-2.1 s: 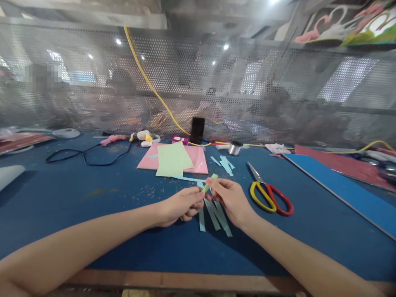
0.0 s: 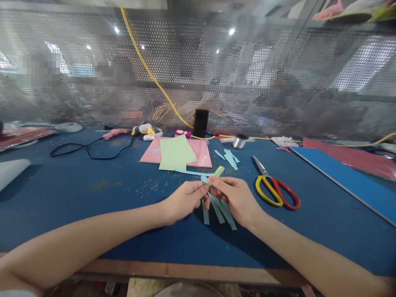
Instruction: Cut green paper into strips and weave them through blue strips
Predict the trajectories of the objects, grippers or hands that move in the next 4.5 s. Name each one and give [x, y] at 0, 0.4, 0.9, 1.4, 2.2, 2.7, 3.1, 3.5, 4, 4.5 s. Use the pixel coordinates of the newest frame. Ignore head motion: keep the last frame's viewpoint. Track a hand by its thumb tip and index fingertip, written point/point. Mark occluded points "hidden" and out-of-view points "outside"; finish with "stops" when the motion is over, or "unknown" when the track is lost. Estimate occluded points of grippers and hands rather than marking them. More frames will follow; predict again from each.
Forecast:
folded green paper strip: [210, 181] [210, 180] [210, 182] [209, 182] [211, 181] [212, 179] [214, 175] [205, 172] [209, 178] [209, 177]
left hand: [211, 185]/[209, 199] [210, 185]/[210, 200] [209, 185]/[210, 199] [208, 186]/[210, 199] [210, 186]/[210, 198] [210, 185]/[210, 198] [210, 182]/[210, 195] [197, 172]/[204, 187] [200, 194]/[200, 201] [201, 194]/[200, 202]
right hand: [210, 177]/[213, 192] [208, 181]/[214, 194] [211, 177]/[218, 191] [214, 171]/[217, 186] [207, 179]/[216, 197] [208, 177]/[218, 195] [211, 172]/[222, 191] [202, 170]/[210, 184] [201, 181]/[213, 197] [201, 180]/[213, 196]

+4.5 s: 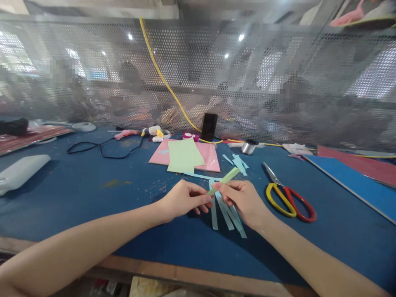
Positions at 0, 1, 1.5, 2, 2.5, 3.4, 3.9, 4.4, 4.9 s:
folded green paper strip: [223, 181] [227, 181] [228, 180] [229, 179] [229, 179] [233, 182] [235, 179] [232, 180] [222, 177]
left hand: [214, 198]/[212, 206] [210, 197]/[209, 202] [210, 194]/[207, 202] [209, 192]/[207, 199] [210, 192]/[207, 198] [213, 196]/[206, 201] [211, 189]/[204, 197] [215, 193]/[205, 200] [211, 187]/[203, 195]
right hand: [214, 184]/[226, 201] [211, 190]/[222, 204] [214, 186]/[223, 200] [217, 183]/[226, 197] [218, 183]/[226, 197] [216, 186]/[219, 202] [221, 182]/[224, 195] [219, 183]/[223, 198] [241, 163]/[238, 167]

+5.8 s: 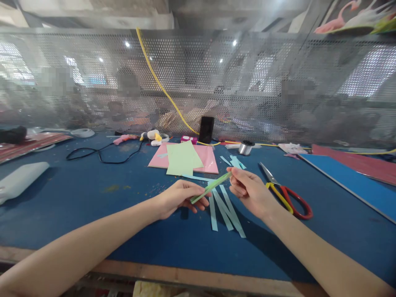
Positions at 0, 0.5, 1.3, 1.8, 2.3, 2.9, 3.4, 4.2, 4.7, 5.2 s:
folded green paper strip: [211, 186] [206, 193] [202, 192] [202, 193] [200, 192] [202, 196] [204, 197] [202, 190] [207, 170] [197, 179]
left hand: [207, 190]/[211, 197] [207, 191]/[209, 202] [201, 197]/[195, 195] [190, 195]/[192, 195] [199, 196]/[191, 193] [201, 198]/[193, 195] [197, 198]/[196, 199] [196, 192]/[192, 193] [184, 166]/[183, 174] [213, 186]/[213, 191]
right hand: [231, 168]/[230, 175] [217, 181]/[212, 185] [211, 191]/[209, 189] [212, 194]/[210, 191] [214, 195]/[211, 191] [210, 195]/[216, 208] [210, 198]/[213, 207] [215, 193]/[213, 197] [230, 178]/[226, 185] [216, 189]/[223, 206]

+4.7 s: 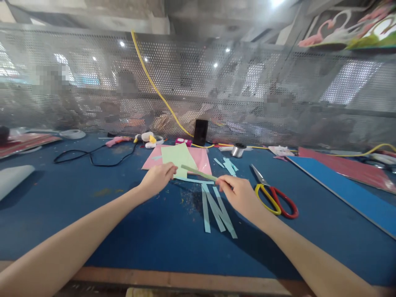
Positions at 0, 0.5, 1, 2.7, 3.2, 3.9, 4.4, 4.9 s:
folded green paper strip: [199, 172] [188, 181] [187, 183] [185, 180] [187, 177] [184, 180] [192, 176] [186, 176]
left hand: [176, 169]/[175, 176] [203, 188]/[204, 193] [202, 189]/[203, 189] [193, 177]/[192, 185] [193, 176]/[193, 184] [196, 182]/[200, 186] [183, 168]/[182, 170] [196, 183]/[198, 179]
right hand: [220, 180]/[216, 186] [207, 190]/[213, 207] [203, 194]/[204, 206] unknown

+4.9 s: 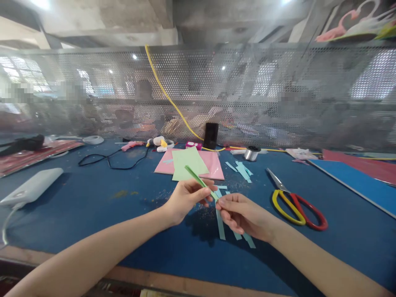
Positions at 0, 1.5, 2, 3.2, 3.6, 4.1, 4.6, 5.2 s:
folded green paper strip: [202, 182] [187, 180] [186, 171] [181, 175] [198, 185] [209, 200] [204, 203] [200, 187]
left hand: [213, 190]/[214, 185] [194, 174]/[194, 179] [191, 165]/[191, 171] [188, 164]/[188, 171] [203, 183]/[204, 193] [217, 201]/[209, 201] [214, 198]/[207, 202] [197, 176]/[195, 180]
right hand: [217, 201]/[218, 211] [208, 142]/[211, 150] [209, 140]/[212, 137] [214, 138]/[217, 134] [203, 173]/[201, 179] [214, 195]/[214, 196] [214, 191]/[216, 200] [203, 203]/[207, 218]

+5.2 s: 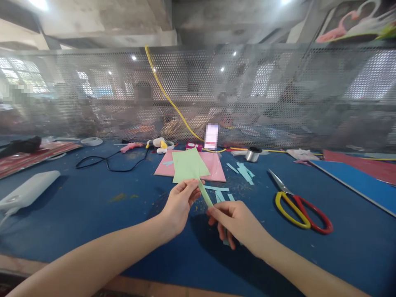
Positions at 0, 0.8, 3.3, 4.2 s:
folded green paper strip: [203, 191] [213, 214] [209, 189] [232, 200]
scissors with red and yellow handles: [293, 200] [293, 200] hidden [300, 206]
left hand: [200, 180]/[198, 184] [206, 187]/[198, 194] [215, 191]/[209, 196] [235, 203]/[229, 216]
right hand: [207, 209]/[211, 224] [209, 215]/[211, 233] unknown

